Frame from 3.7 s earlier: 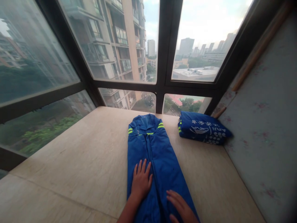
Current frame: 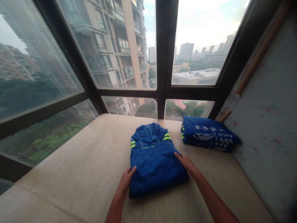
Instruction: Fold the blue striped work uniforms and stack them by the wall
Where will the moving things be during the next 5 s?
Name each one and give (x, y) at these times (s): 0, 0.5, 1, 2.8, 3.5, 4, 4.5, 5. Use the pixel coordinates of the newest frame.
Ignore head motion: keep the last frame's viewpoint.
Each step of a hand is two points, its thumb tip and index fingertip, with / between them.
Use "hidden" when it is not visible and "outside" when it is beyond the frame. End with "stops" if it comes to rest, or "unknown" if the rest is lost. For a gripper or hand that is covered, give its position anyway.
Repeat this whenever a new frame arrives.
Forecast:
blue work jacket with neon stripes: (155, 162) (156, 163) (155, 163) (151, 164) (154, 157) (155, 160) (164, 169) (204, 121)
left hand: (136, 167)/(137, 169) (135, 168)/(134, 166) (146, 164)/(146, 154) (128, 174)/(129, 171) (134, 160)/(133, 161) (134, 163)/(132, 166) (144, 172)/(140, 166) (181, 120)/(179, 117)

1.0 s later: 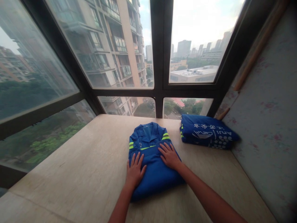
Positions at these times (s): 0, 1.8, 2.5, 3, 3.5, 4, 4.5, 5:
blue work jacket with neon stripes: (154, 163) (150, 165) (153, 157) (154, 160) (163, 170) (202, 119) (205, 121) (209, 124)
left hand: (145, 165)/(145, 154) (125, 176)/(127, 173) (132, 162)/(131, 162) (133, 164)/(131, 168) (142, 173)/(138, 167) (179, 118)/(177, 116) (183, 126)/(182, 124) (162, 179)/(164, 186)
right hand: (162, 156)/(158, 148) (177, 156)/(172, 152) (174, 151)/(174, 152) (177, 155)/(178, 157) (191, 163)/(190, 159) (237, 120)/(236, 120) (236, 128)/(238, 122) (196, 183)/(195, 192)

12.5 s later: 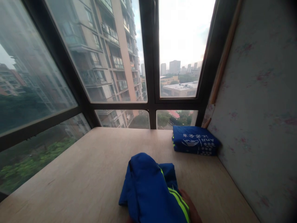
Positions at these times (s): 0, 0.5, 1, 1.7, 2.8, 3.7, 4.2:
blue work jacket with neon stripes: (152, 191) (147, 161) (146, 182) (147, 185) (148, 182) stops
right hand: (178, 211)/(174, 197) (169, 124)/(165, 130) (164, 150)/(163, 144) (176, 180)/(174, 180) (167, 198)/(162, 189) (151, 196)/(148, 196) (160, 179)/(157, 176)

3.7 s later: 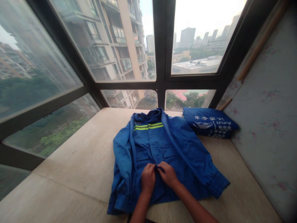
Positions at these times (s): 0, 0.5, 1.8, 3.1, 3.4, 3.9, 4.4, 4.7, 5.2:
blue work jacket with neon stripes: (156, 156) (156, 157) (154, 161) (153, 164) (153, 166) (152, 166) stops
left hand: (153, 169)/(157, 167) (142, 171)/(148, 168) (151, 158)/(155, 157) (150, 151)/(153, 150) (151, 156)/(156, 155) (138, 157)/(143, 151) (149, 148)/(150, 143) stops
right hand: (160, 168)/(156, 167) (168, 155)/(164, 153) (155, 152)/(154, 152) (155, 150)/(153, 149) (155, 146)/(153, 146) (164, 143)/(162, 139) (153, 147)/(152, 144) (155, 150)/(152, 146) (152, 146)/(150, 145)

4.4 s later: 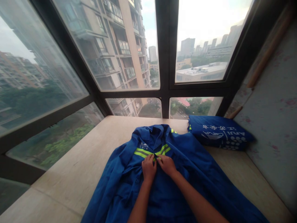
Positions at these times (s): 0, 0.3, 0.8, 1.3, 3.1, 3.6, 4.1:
blue work jacket with neon stripes: (158, 178) (157, 180) (157, 180) (157, 182) hidden hidden (93, 169)
right hand: (159, 160)/(157, 156) (161, 163)/(157, 158) (157, 159)/(156, 156) (158, 154)/(157, 156) (180, 173)/(175, 166) (225, 147)/(221, 139) (222, 132)/(217, 126)

